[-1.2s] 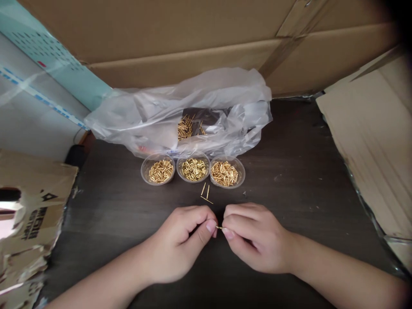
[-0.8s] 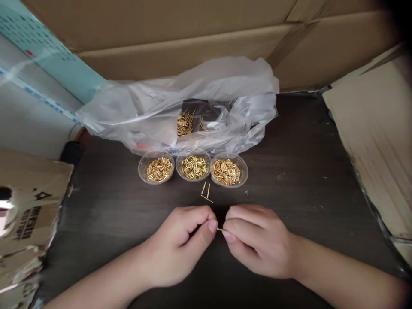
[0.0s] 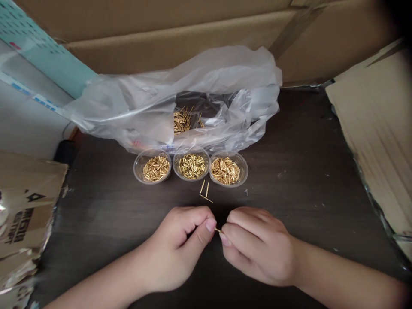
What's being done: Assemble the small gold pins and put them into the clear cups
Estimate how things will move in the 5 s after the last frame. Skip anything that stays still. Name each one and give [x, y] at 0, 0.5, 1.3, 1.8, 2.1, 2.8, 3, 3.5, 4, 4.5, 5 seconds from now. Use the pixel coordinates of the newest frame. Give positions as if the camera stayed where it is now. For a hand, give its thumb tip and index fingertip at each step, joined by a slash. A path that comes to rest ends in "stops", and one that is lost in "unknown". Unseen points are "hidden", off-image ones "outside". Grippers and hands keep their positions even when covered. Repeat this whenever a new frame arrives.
small gold pin: [219, 230] [219, 228] [217, 222] [219, 223] [220, 229] [221, 233] [221, 233] [220, 230] stops
left hand: [217, 220]/[202, 245] [217, 220]/[204, 244] [214, 214]/[206, 239] [217, 218]/[209, 243] [218, 224]/[204, 246] [217, 231]/[201, 249] [216, 233]/[200, 250] [216, 223]/[205, 246] [214, 223]/[208, 243] [214, 223]/[217, 236] [217, 229]/[218, 238]
right hand: [223, 234]/[230, 247] [224, 233]/[231, 247] [222, 228]/[224, 243] [225, 224]/[237, 245] [225, 228]/[243, 247] [226, 231]/[249, 250] [225, 232]/[248, 251] [221, 230]/[232, 244] [218, 230]/[233, 236] [213, 232]/[229, 236] [215, 230]/[235, 238]

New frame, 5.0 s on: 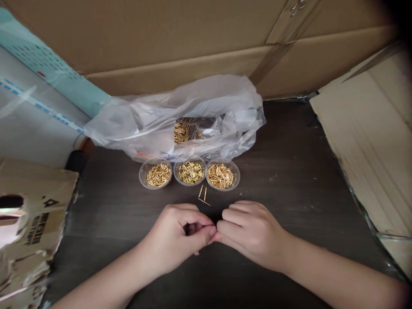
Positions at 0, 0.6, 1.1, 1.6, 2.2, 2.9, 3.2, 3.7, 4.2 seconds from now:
left hand: [215, 230]/[216, 238] [215, 228]/[211, 239] [219, 218]/[208, 243] [218, 217]/[203, 242] [218, 216]/[203, 242] [217, 220]/[205, 246] [216, 221]/[205, 244] [217, 223]/[205, 244] [218, 224]/[205, 245]
right hand: [213, 230]/[231, 238] [221, 234]/[223, 243] [222, 224]/[244, 236] [220, 223]/[242, 236] [219, 223]/[242, 235] [220, 227]/[239, 238] [222, 229]/[239, 243] [224, 230]/[240, 244] [222, 230]/[240, 239]

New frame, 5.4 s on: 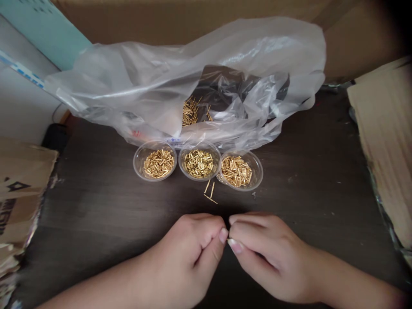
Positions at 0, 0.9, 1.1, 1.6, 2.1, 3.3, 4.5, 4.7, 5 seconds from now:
small gold pin: [228, 239] hidden hidden [228, 238] [226, 240] [231, 254] stops
left hand: [227, 232]/[211, 256] [226, 236]/[217, 262] [226, 238]/[215, 260] [223, 239]/[221, 256] [219, 242]/[221, 250] [230, 249]/[220, 256] [226, 251]/[223, 257] [222, 251]/[223, 256] [220, 252]/[225, 256]
right hand: [236, 239]/[259, 261] [230, 242]/[244, 256] [228, 242]/[241, 254] [227, 243]/[234, 244] [230, 239]/[239, 250] [243, 261]/[267, 272] [236, 253]/[264, 272] [236, 252]/[267, 271] [239, 254]/[258, 280]

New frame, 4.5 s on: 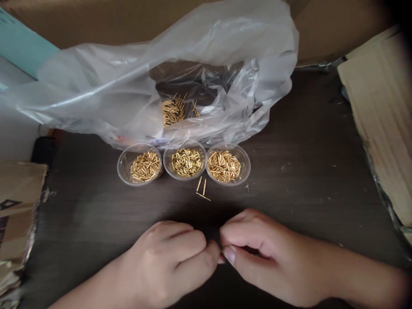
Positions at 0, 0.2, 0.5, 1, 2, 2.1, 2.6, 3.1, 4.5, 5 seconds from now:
small gold pin: [222, 251] [221, 250] [222, 252] [222, 256] [223, 258] [223, 256] [223, 253] [221, 247] [220, 242] [221, 243]
left hand: [215, 250]/[217, 255] [212, 250]/[216, 255] [211, 251]/[217, 254] [218, 258]/[217, 267] [221, 266]/[220, 268] [221, 265]/[219, 267] [222, 259]/[222, 263] [214, 241]/[212, 262] [219, 235]/[206, 261] [218, 236]/[207, 262]
right hand: [229, 250]/[256, 267] [228, 249]/[258, 266] [232, 251]/[250, 276] [231, 263]/[238, 271] [232, 257]/[255, 276] [232, 257]/[256, 274] [232, 254]/[255, 271] [228, 250]/[229, 269] [224, 243]/[250, 259] [225, 244]/[250, 257]

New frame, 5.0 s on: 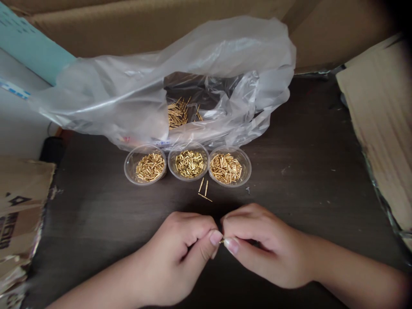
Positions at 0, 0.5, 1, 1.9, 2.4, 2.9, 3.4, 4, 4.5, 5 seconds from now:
small gold pin: [222, 241] [221, 238] [219, 235] [222, 235] [222, 232] hidden hidden [226, 240] [229, 242] [228, 244]
left hand: [220, 235]/[209, 260] [220, 230]/[207, 255] [217, 228]/[200, 249] [215, 231]/[211, 248] [216, 230]/[213, 244] [217, 230]/[211, 242] [209, 228]/[213, 229] [222, 239]/[219, 249] [228, 246]/[224, 252] [227, 242]/[223, 250]
right hand: [226, 242]/[250, 256] [225, 239]/[245, 254] [226, 237]/[243, 257] [221, 237]/[228, 249] [223, 232]/[222, 237] [225, 231]/[224, 239] [225, 233]/[214, 232] [233, 239]/[231, 252] [235, 239]/[238, 257] [235, 240]/[237, 258]

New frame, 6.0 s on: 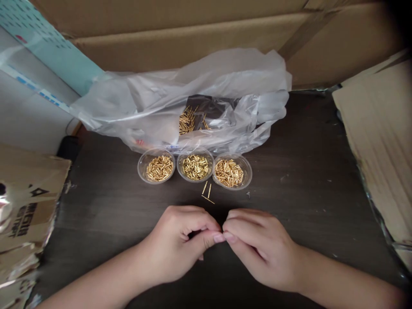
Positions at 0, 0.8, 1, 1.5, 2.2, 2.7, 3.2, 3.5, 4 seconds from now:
small gold pin: hidden [228, 236] [234, 234] [228, 232] [226, 229] [222, 229] stops
left hand: [223, 237]/[220, 247] [226, 231]/[223, 249] [227, 222]/[221, 246] [230, 215]/[219, 244] [227, 212]/[217, 241] [227, 211]/[215, 240] [226, 207]/[216, 238] [226, 203]/[217, 235] [227, 204]/[218, 238]
right hand: [230, 231]/[236, 251] [235, 233]/[235, 251] [240, 234]/[237, 250] [236, 231]/[230, 243] [234, 227]/[229, 240] [232, 229]/[226, 242] [230, 225]/[223, 234] [231, 225]/[223, 231] [231, 225]/[225, 235]

